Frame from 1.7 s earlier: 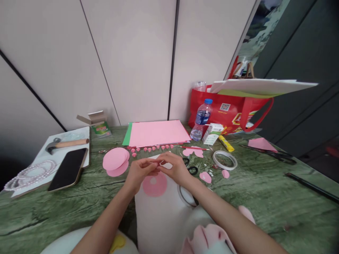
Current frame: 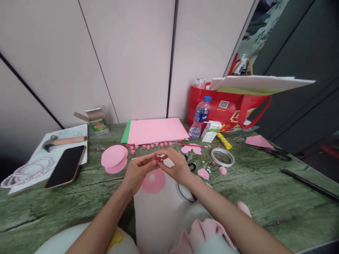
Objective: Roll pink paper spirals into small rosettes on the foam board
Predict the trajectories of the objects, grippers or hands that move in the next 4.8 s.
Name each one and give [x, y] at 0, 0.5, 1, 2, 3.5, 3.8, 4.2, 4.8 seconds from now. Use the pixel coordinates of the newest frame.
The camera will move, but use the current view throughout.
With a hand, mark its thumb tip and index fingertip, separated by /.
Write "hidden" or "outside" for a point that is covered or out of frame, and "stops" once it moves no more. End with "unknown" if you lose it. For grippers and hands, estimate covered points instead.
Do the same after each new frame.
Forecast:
small pink paper rosette: [157, 159] [158, 161] [156, 162] [162, 156] [170, 145] [174, 144] stops
pink paper spiral: [154, 181] [154, 181] [154, 181] [154, 181] [154, 181] [154, 181] [157, 183] [156, 193]
roll of white tape: [187, 190] [187, 190] [187, 190] [187, 190] [187, 190] [197, 199] [203, 195] [201, 187]
left hand: [157, 161]/[159, 154] [157, 160]/[158, 156] [160, 162]/[155, 153] [155, 158]/[153, 154] [144, 166]/[147, 161] [147, 169]/[150, 161] [155, 178]/[153, 167] [155, 181]/[153, 179]
right hand: [160, 161]/[155, 155] [159, 162]/[154, 157] [158, 164]/[151, 157] [161, 159]/[162, 158] [171, 148]/[171, 148] [178, 205]/[173, 184] [183, 185]/[177, 176] [161, 183]/[158, 169]

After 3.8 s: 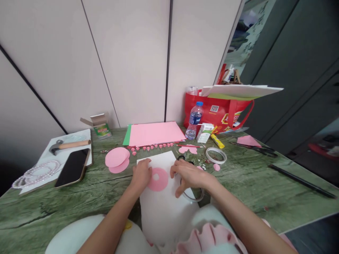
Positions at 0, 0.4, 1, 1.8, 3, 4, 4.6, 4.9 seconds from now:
pink paper spiral: [157, 179] [158, 179] [157, 187] [155, 161] [156, 157] [160, 167] [158, 177] [158, 179]
roll of white tape: [192, 188] [197, 184] [195, 178] stops
left hand: [148, 168]/[151, 161] [155, 175]/[154, 166] [156, 178]/[154, 176] [153, 157]/[148, 154] [154, 153]/[154, 152] [157, 157]/[155, 160] [160, 158]/[158, 161] [162, 159]/[158, 162]
right hand: [177, 198]/[172, 180] [181, 179]/[176, 172] [161, 180]/[158, 168] [160, 161]/[160, 158] [162, 159]/[162, 154] [161, 163]/[161, 160] [163, 159]/[160, 161] [162, 163]/[159, 162]

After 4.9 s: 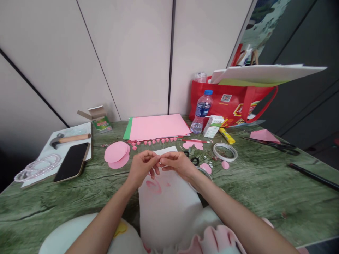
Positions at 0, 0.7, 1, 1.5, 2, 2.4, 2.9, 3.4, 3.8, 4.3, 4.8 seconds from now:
pink paper spiral: [156, 181] [157, 183] [157, 183] [155, 184] [156, 185] [156, 185] [161, 185] [161, 185] [161, 185] [162, 186] [162, 189]
left hand: [162, 156]/[158, 160] [161, 156]/[159, 159] [162, 156]/[159, 160] [160, 155]/[159, 160] [162, 157]/[160, 161] [162, 157]/[160, 162] [162, 156]/[160, 161] [162, 157]/[160, 161] [162, 158]/[162, 163] [164, 160]/[163, 168] [168, 170]/[162, 180]
right hand: [162, 161]/[159, 160] [163, 158]/[160, 158] [162, 158]/[161, 159] [164, 157]/[163, 152] [164, 157]/[163, 152] [164, 158]/[164, 152] [165, 156]/[164, 149] [164, 157]/[164, 151] [164, 160]/[165, 153] [161, 167]/[165, 158] [158, 183]/[159, 163]

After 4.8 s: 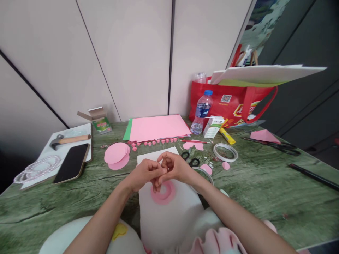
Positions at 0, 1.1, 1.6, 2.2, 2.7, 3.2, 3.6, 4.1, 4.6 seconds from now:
pink paper spiral: [163, 190] [162, 189] [162, 174] [163, 174] [162, 174] [162, 174] stops
left hand: [168, 171]/[162, 181] [164, 161]/[163, 171] [161, 156]/[164, 159] [160, 156]/[164, 158] [159, 155]/[161, 162] [160, 156]/[164, 158] [160, 156]/[163, 162] stops
right hand: [158, 184]/[159, 164] [163, 159]/[161, 159] [166, 155]/[165, 153] [166, 155]/[169, 154] [167, 154]/[167, 152] [168, 154]/[168, 150] stops

